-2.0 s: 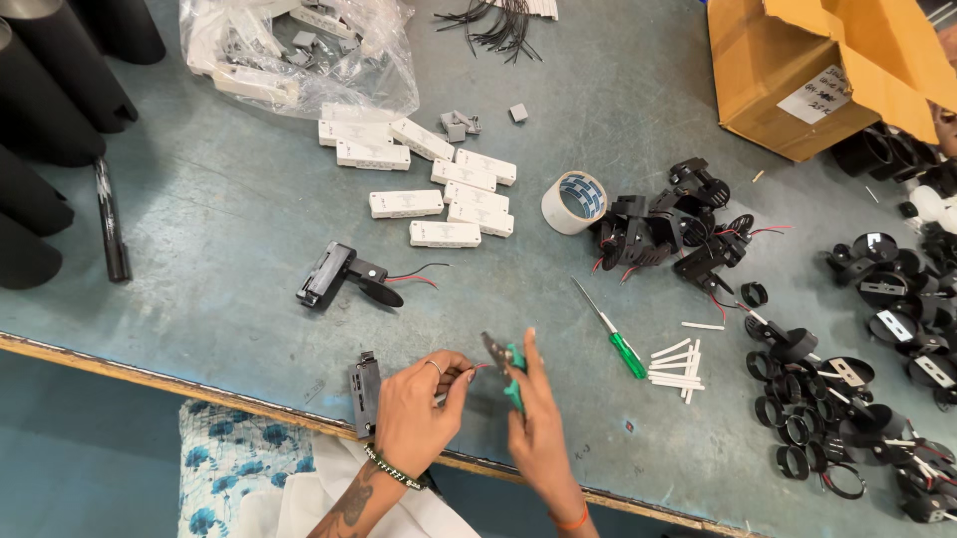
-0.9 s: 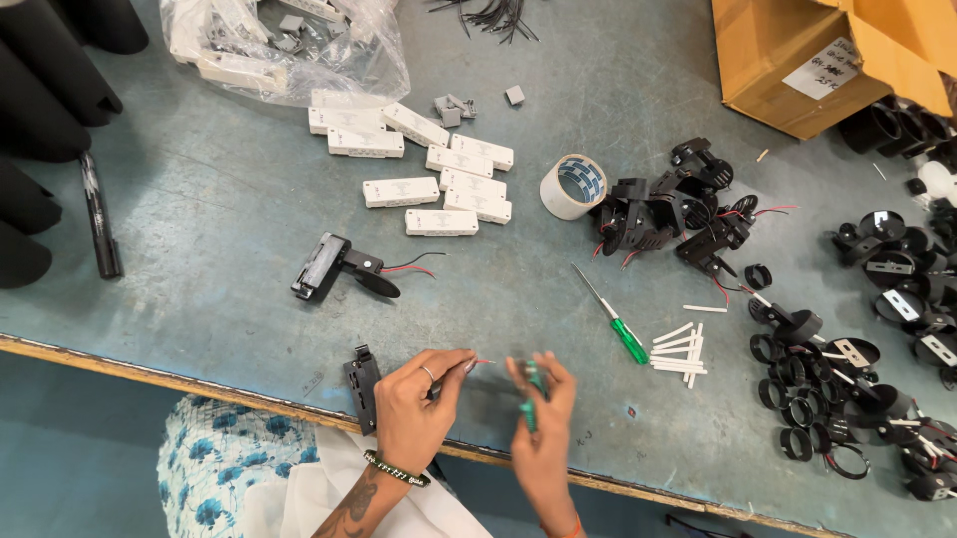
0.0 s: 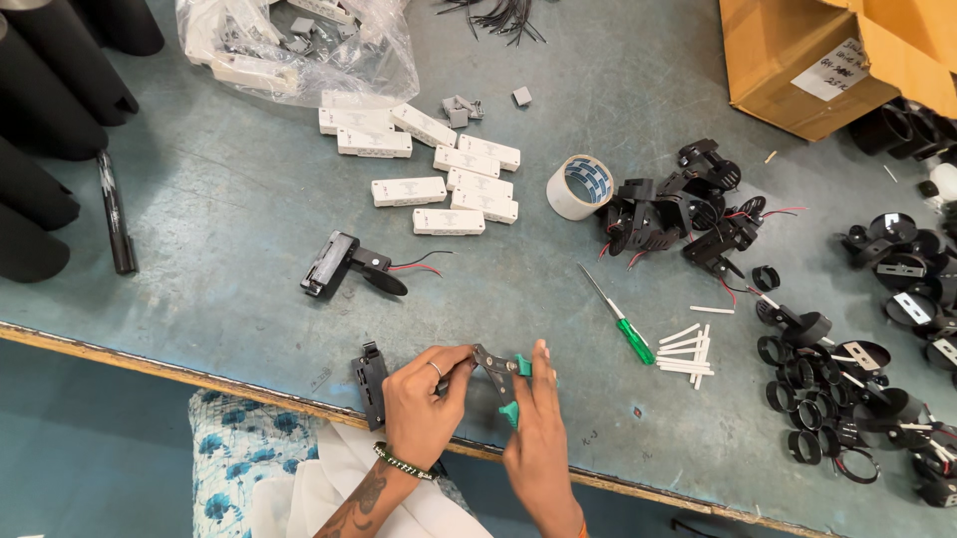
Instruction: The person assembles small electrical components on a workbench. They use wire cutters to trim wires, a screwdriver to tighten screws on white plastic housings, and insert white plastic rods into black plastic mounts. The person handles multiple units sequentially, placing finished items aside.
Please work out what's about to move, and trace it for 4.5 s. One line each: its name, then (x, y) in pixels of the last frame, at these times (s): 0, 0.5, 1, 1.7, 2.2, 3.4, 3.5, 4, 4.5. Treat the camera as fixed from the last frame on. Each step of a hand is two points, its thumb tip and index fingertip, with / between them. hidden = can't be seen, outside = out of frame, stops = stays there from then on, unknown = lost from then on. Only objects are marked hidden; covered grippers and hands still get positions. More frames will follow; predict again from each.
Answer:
green-handled wire cutters: (504, 380) (510, 376) (511, 377) (513, 379) (516, 383) (576, 343) stops
black plastic mount with wires: (371, 384) (373, 385) (373, 383) (375, 378) (376, 377) (305, 360) (302, 360) (300, 358) (325, 361)
white rectangular housing: (449, 221) (449, 221) (449, 221) (449, 221) (449, 221) (434, 223) (437, 231) (467, 350) (491, 329)
left hand: (468, 361)/(469, 349) (470, 362)/(472, 351) (467, 361)/(472, 348) (470, 369)/(476, 358) (473, 367)/(479, 355) (410, 338)/(405, 318) (407, 342)/(400, 314) (422, 342)/(416, 334) (442, 348)/(441, 341)
right hand: (528, 425)/(516, 369) (534, 425)/(523, 371) (542, 429)/(520, 356) (548, 427)/(522, 355) (502, 405)/(526, 397) (446, 252)/(442, 212) (444, 250)/(443, 213) (496, 325)/(481, 318) (630, 331)/(640, 326)

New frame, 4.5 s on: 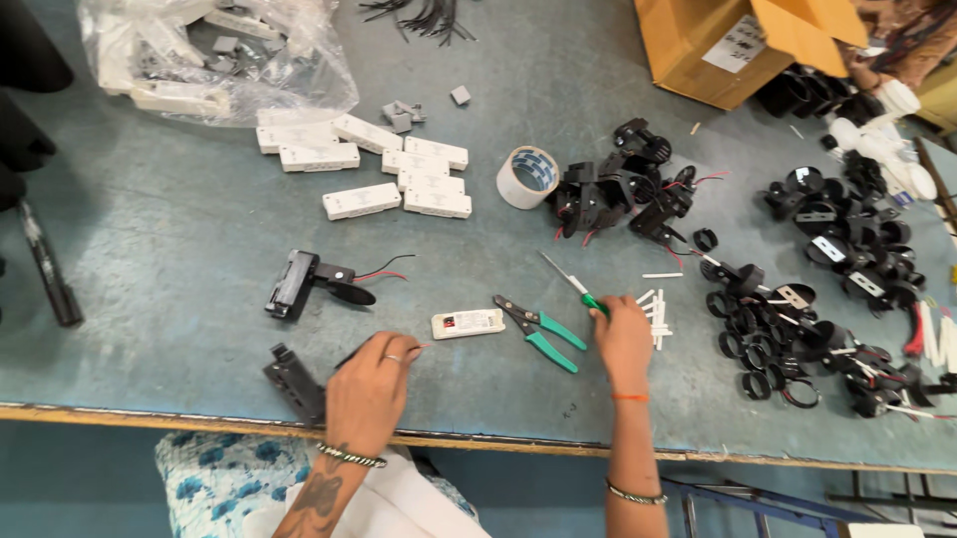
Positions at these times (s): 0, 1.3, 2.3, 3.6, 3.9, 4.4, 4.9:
green screwdriver: (586, 297) (505, 335) (574, 346) (579, 367) (535, 365) (525, 357) (512, 350)
white rectangular housing: (467, 323) (467, 323) (479, 335) (455, 351) (451, 347) stops
white plastic rod: (577, 284) (544, 263) stops
left hand: (415, 354)/(413, 347) (425, 374)/(426, 360) (416, 346)/(412, 334) (405, 386)/(418, 359) stops
right hand: (591, 310)/(600, 304) (493, 361)/(493, 320) (574, 346)/(584, 319) (625, 350)/(588, 379) (583, 332)/(558, 377) (563, 322)/(544, 364) (550, 316)/(532, 358)

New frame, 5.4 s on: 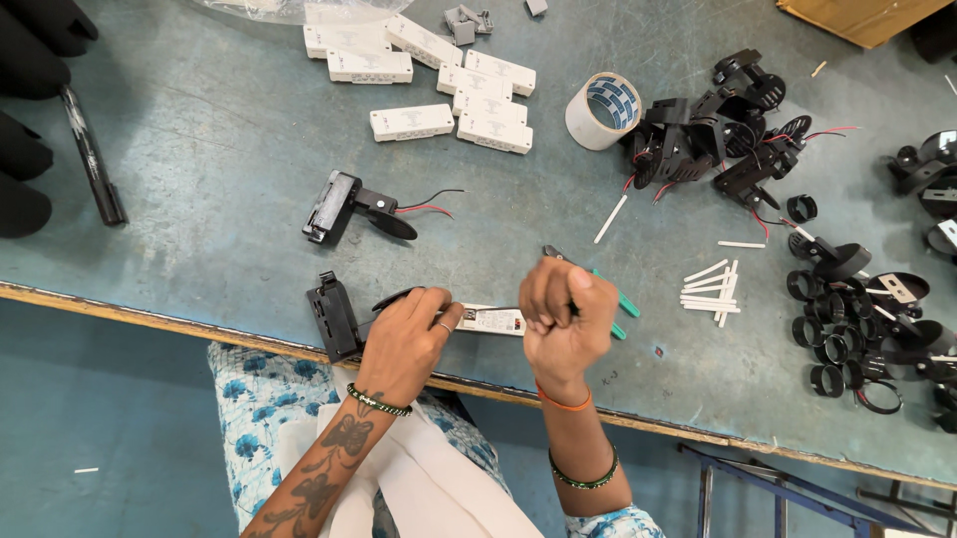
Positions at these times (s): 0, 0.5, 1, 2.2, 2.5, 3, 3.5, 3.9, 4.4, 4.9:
green screwdriver: (546, 308) (536, 308) (533, 307) (516, 293) (580, 333) (510, 330) (512, 339) (518, 342) (518, 339) (597, 321)
white rectangular housing: (486, 320) (488, 320) (487, 319) (488, 316) (489, 315) (468, 321) (482, 320) (489, 317) (494, 314) (509, 321)
right hand: (584, 274)/(567, 321) (594, 265)/(565, 317) (584, 257)/(563, 311) (545, 244)/(539, 298) (521, 311)/(532, 321) (474, 316)/(470, 314) (468, 329)/(474, 307) (472, 334)/(484, 304) (473, 331)/(484, 305) (679, 293)/(610, 326)

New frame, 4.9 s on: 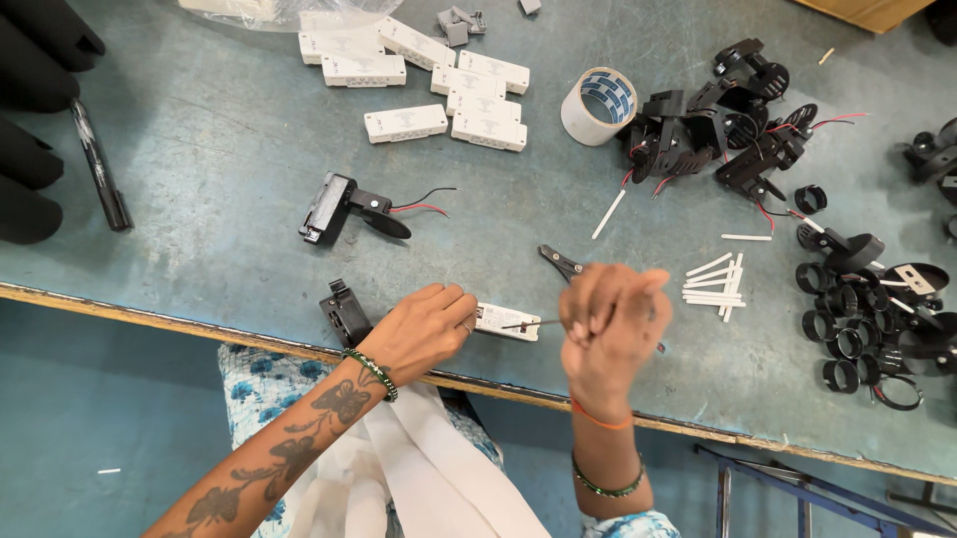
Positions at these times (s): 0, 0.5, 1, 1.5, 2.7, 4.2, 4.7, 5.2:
green screwdriver: (583, 318) (533, 307) (519, 307) (520, 308) (532, 250) stops
black plastic mount with wires: (347, 314) (347, 314) (348, 312) (348, 305) (370, 315) (373, 322) (375, 321) (335, 299)
white rectangular housing: (504, 321) (500, 323) (499, 321) (494, 322) (489, 332) (478, 333) (467, 323) (474, 323)
left hand: (455, 328)/(460, 320) (461, 329)/(459, 323) (460, 328)/(460, 321) (460, 326)/(466, 316) (283, 266)/(281, 258) (399, 347)/(377, 307) (397, 348)/(377, 309) (409, 336)/(416, 304)
right hand: (665, 288)/(599, 324) (594, 264)/(566, 321) (572, 266)/(557, 323) (550, 273)/(543, 328) (464, 47)/(448, 22) (450, 323)/(453, 289) (440, 317)/(443, 306) (519, 140)/(517, 124)

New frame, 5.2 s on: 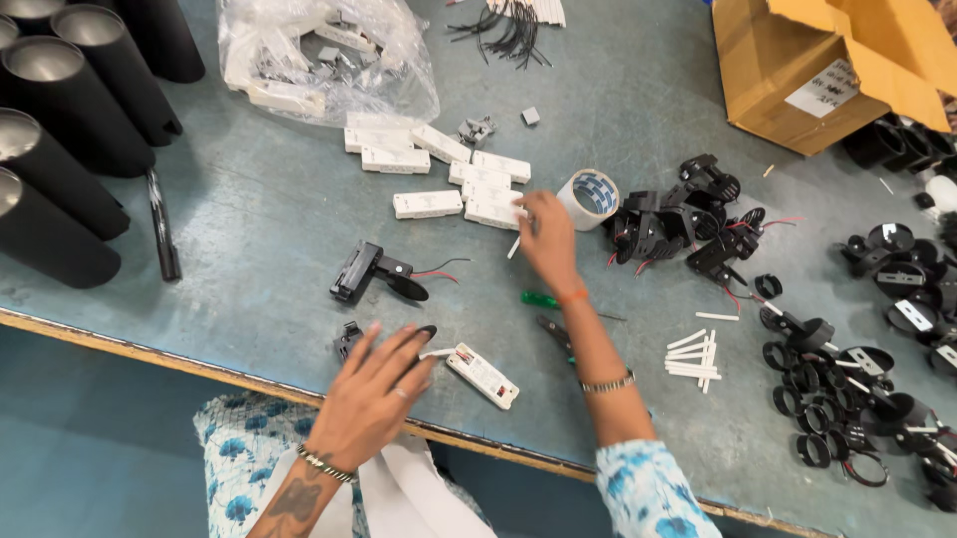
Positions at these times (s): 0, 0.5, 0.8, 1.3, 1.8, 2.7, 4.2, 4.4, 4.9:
black plastic mount with wires: (362, 345) (353, 350) (352, 350) (355, 345) (356, 349) (374, 366) stops
bunch of gray plastic caps: (476, 131) (473, 128) (472, 133) (480, 285) (487, 288) (478, 287) (484, 277) stops
gray plastic cap: hidden hidden hidden hidden hidden hidden (500, 319) (491, 323) (463, 369)
left hand: (423, 383)/(432, 352) (428, 372)/(450, 345) (427, 372)/(449, 345) (428, 364)/(447, 346) (432, 369)/(447, 354) (442, 394)/(448, 371) stops
right hand: (519, 219)/(518, 207) (461, 140)/(458, 112) (464, 140)/(462, 125) (487, 286)/(474, 266) (460, 386)/(466, 351) (489, 299)/(488, 270) (494, 330)/(505, 313) (491, 338)/(487, 306) (474, 386)/(464, 353)

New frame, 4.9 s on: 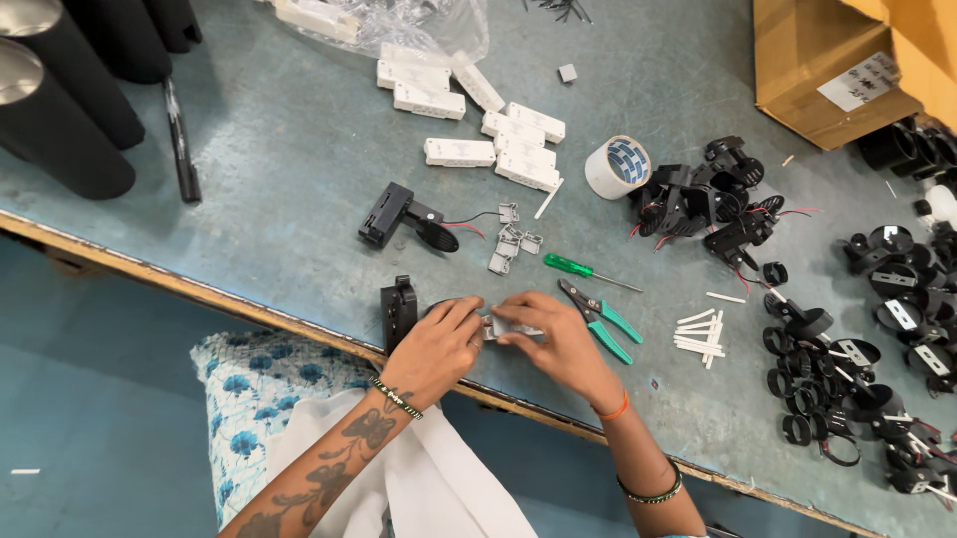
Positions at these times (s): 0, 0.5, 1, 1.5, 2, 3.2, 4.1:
black plastic mount with wires: (401, 314) (402, 312) (401, 302) (396, 310) (401, 322) (407, 306) (301, 120)
white rectangular housing: (514, 327) (514, 325) (497, 319) (507, 322) (500, 334) (501, 340) (337, 243)
left hand: (467, 347)/(472, 326) (467, 347)/(471, 326) (469, 346)/(466, 337) (467, 343)/(475, 320) (461, 359)/(472, 334) (443, 344)/(464, 316) (314, 192)/(352, 173)
right hand: (501, 343)/(494, 310) (499, 342)/(493, 315) (497, 338)/(490, 315) (495, 342)/(497, 299) (488, 348)/(494, 324) (472, 346)/(488, 331) (578, 223)/(560, 202)

